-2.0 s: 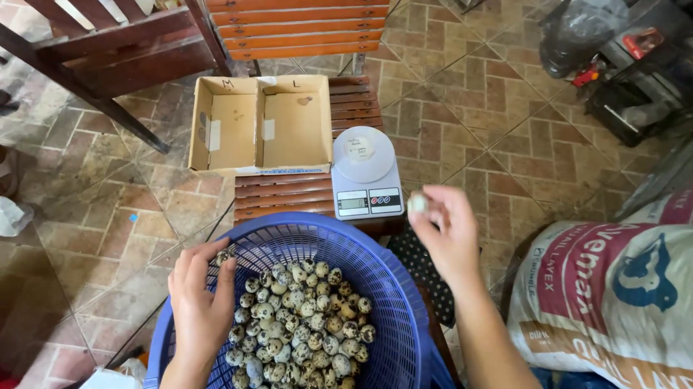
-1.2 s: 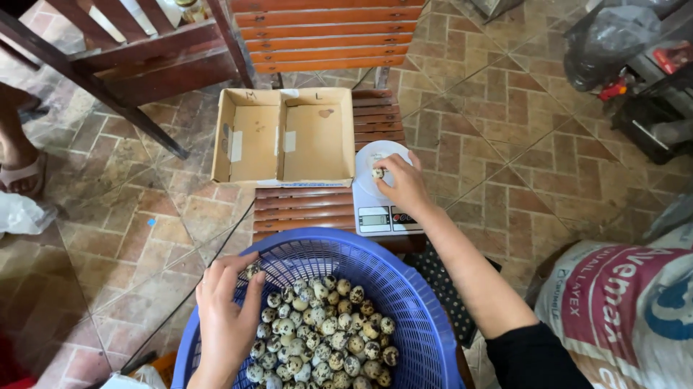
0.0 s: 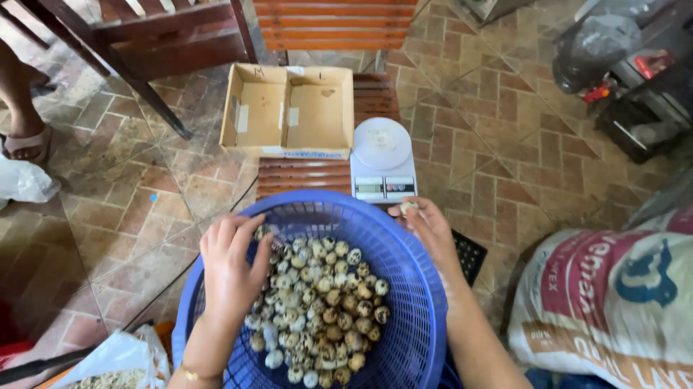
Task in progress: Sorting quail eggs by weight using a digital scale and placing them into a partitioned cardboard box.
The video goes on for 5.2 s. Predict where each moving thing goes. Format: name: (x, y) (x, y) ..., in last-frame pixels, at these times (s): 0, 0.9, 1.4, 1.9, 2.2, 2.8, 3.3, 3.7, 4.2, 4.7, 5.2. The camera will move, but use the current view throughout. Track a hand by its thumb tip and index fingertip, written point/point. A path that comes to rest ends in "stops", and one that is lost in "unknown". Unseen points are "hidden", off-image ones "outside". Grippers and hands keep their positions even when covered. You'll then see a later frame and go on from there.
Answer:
blue plastic basket of quail eggs: (311, 303) (319, 293) (319, 293) (319, 293) (319, 293) (316, 293) (313, 294) (315, 295) (313, 293) (323, 283) (317, 249)
pale speckled quail egg: (408, 207) (416, 229) (406, 140) (382, 133) (383, 132) (387, 123) stops
dark speckled quail egg: (261, 231) (284, 207) (293, 216) (292, 210) (296, 208) (296, 220) (294, 224) (293, 222) (275, 214) (226, 222) (225, 200)
left hand: (269, 236)/(263, 219) (293, 210)/(285, 201) (306, 218)/(297, 212) (305, 214)/(297, 207) (305, 213)/(299, 203) (308, 224)/(298, 217) (307, 228)/(297, 218) (306, 227)/(298, 218) (289, 216)/(280, 209) (219, 222)/(227, 212) (219, 200)/(223, 193)
right hand: (408, 211)/(403, 198) (410, 238)/(410, 219) (399, 149)/(408, 141) (382, 141)/(383, 135) (382, 142)/(382, 133) (392, 228)/(391, 213) (411, 249)/(402, 232) (425, 246)/(403, 230) (419, 278)/(406, 239) (423, 279)/(418, 251) (390, 227)/(394, 210)

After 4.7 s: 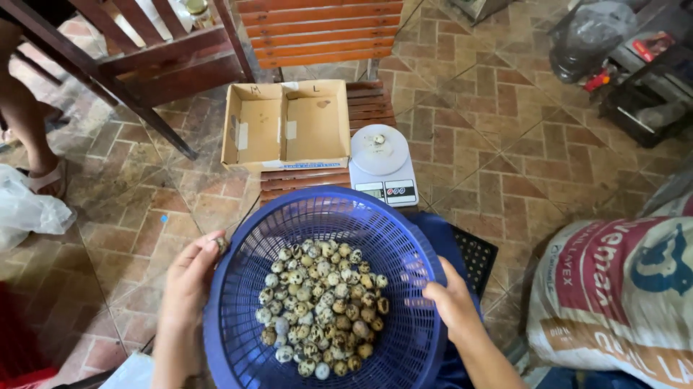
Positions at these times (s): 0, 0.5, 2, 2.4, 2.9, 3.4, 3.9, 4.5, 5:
blue plastic basket of quail eggs: (325, 297) (319, 262) (290, 331) (319, 306) (319, 306) (319, 306) (323, 314) (335, 302) (329, 279)
dark speckled quail egg: (221, 244) (223, 220) (241, 223) (267, 211) (268, 205) (273, 202) (291, 204) (303, 209) (300, 200)
white digital kitchen scale: (382, 166) (382, 166) (382, 166) (380, 170) (380, 155) (377, 145) stops
left hand: (214, 245)/(222, 235) (217, 221)/(221, 214) (250, 222)/(245, 220) (273, 213)/(270, 205) (273, 207)/(271, 200) (278, 203)/(276, 196) (298, 208)/(293, 197) (315, 212)/(308, 201) (308, 201)/(304, 193)
right hand: (422, 289)/(416, 260) (387, 237)/(390, 220) (387, 313)/(382, 290) (381, 216)/(416, 179) (380, 193)/(413, 157) (393, 174)/(405, 158) (401, 255)/(382, 213) (399, 192)/(395, 170) (338, 165)/(324, 154)

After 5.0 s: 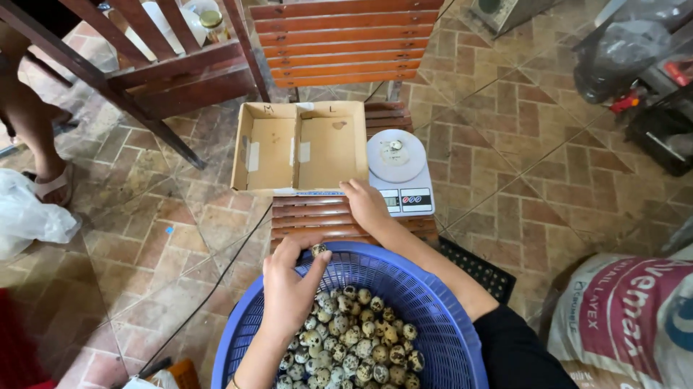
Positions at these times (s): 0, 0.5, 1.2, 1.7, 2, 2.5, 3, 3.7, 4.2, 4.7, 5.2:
blue plastic basket of quail eggs: (349, 340) (349, 340) (342, 383) (342, 381) (358, 373) (344, 359) (349, 344) stops
pale speckled quail egg: (395, 145) (395, 145) (395, 145) (395, 145) (395, 145) (395, 145) (395, 145) (394, 146) (390, 141) (346, 179) (349, 182)
dark speckled quail egg: (318, 250) (319, 250) (325, 276) (312, 281) (288, 269) (305, 291) (316, 277) stops
left hand: (327, 252)/(323, 241) (328, 252)/(323, 240) (334, 280)/(327, 267) (321, 285)/(317, 269) (298, 277)/(297, 258) (313, 297)/(312, 284) (327, 281)/(323, 273) (326, 276)/(324, 269) (326, 278)/(323, 273) (325, 280)/(322, 274) (328, 279)/(316, 266)
right hand: (354, 194)/(340, 182) (348, 196)/(341, 179) (445, 356)/(422, 302) (442, 361)/(422, 310) (444, 351)/(430, 305) (433, 327)/(416, 297) (414, 163)/(407, 161) (393, 150)/(397, 142) (385, 145)/(394, 138) (356, 177)/(354, 177) (321, 208)/(320, 214)

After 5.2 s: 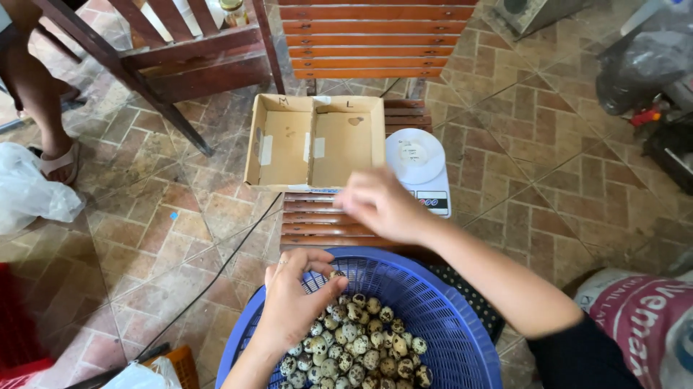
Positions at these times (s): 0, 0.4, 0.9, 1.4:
dark speckled quail egg: (337, 276) (339, 284) (408, 137) (414, 149)
left hand: (346, 279)/(333, 264) (346, 285)/(335, 271) (348, 284)/(336, 283) (346, 280)/(335, 280)
right hand: (342, 204)/(340, 211) (349, 306)/(335, 280) (408, 140)/(408, 126) (409, 153)/(419, 156)

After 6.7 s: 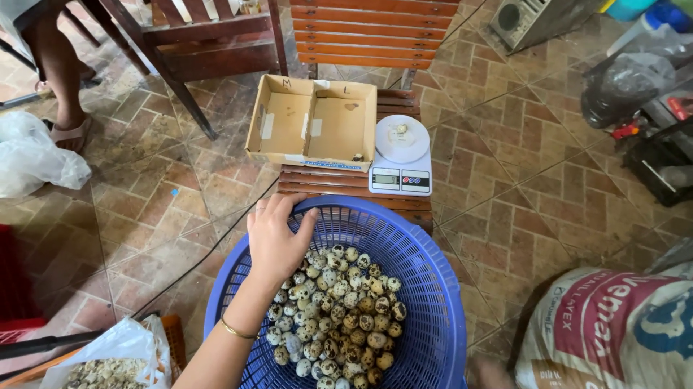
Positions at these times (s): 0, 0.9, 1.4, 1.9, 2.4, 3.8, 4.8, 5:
blue plastic basket of quail eggs: (336, 308) (331, 310) (341, 290) (341, 290) (341, 290) (341, 290) (348, 310) (368, 303)
dark speckled quail egg: (402, 129) (402, 129) (402, 129) (406, 129) (402, 131) (292, 140) (301, 147) (301, 147)
left hand: (312, 213)/(306, 199) (301, 227)/(304, 200) (314, 221)/(316, 194) (313, 221)/(315, 194) (313, 220)/(314, 192) (314, 223)/(315, 185) (278, 252)/(280, 230) (279, 289)/(284, 257)

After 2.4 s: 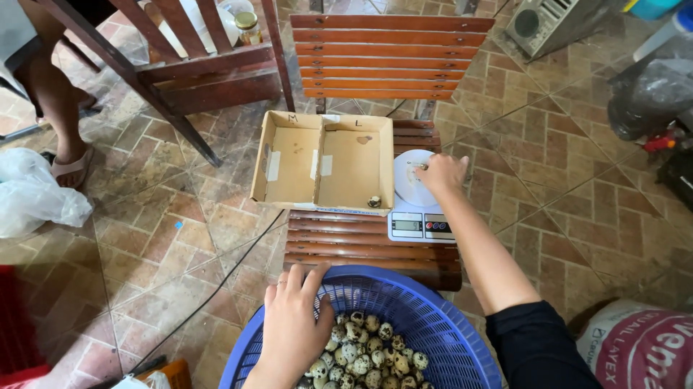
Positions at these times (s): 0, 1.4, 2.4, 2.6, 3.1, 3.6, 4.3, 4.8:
blue plastic basket of quail eggs: (360, 354) (360, 354) (367, 388) (388, 374) (402, 382) outside outside outside
dark speckled quail egg: (419, 169) (297, 187) (308, 198) stops
left hand: (324, 300)/(325, 265) (326, 305)/(325, 259) (285, 349)/(287, 314) (288, 383)/(293, 339) outside/(310, 344) outside/(313, 341) (367, 315)/(359, 287) (379, 320)/(373, 286)
right hand: (411, 166)/(430, 178) (297, 196)/(298, 187) outside outside outside/(491, 386) (491, 350)/(496, 321) (424, 358)/(418, 347) (425, 350)/(422, 335)

